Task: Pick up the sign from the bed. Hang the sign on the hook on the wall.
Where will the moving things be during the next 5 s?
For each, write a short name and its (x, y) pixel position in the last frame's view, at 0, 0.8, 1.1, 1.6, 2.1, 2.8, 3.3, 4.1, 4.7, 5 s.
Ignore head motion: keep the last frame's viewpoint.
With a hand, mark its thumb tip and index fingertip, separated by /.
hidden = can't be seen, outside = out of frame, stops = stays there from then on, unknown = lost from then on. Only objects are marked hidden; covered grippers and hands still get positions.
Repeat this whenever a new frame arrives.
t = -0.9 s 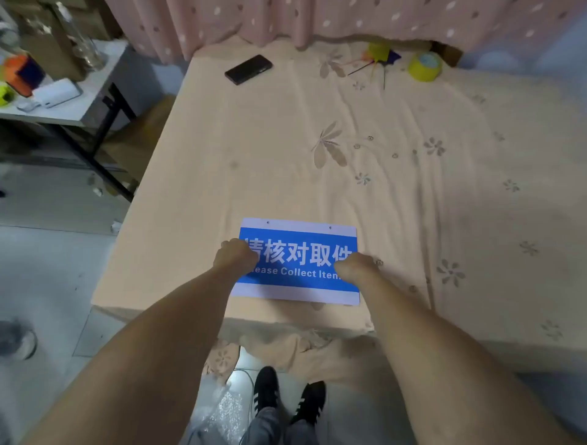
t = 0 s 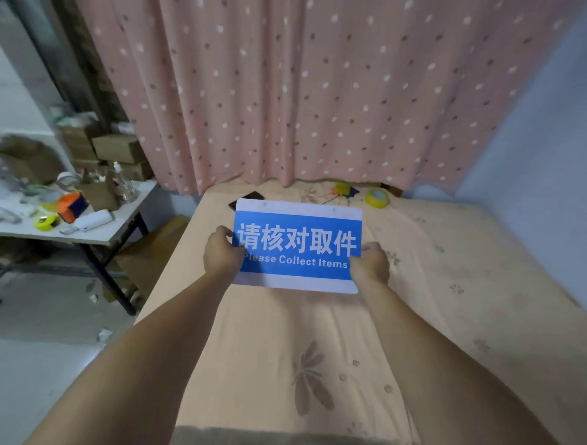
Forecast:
blue and white sign: (297, 246) (327, 68) (386, 70) outside hidden hidden hidden hidden hidden hidden
left hand: (241, 243)/(231, 233) (231, 74)/(213, 54) (285, 76)/(269, 53) (567, 90)/(554, 62) outside unknown
right hand: (357, 253)/(361, 245) (428, 92)/(446, 80) (496, 98)/(517, 87) outside unknown

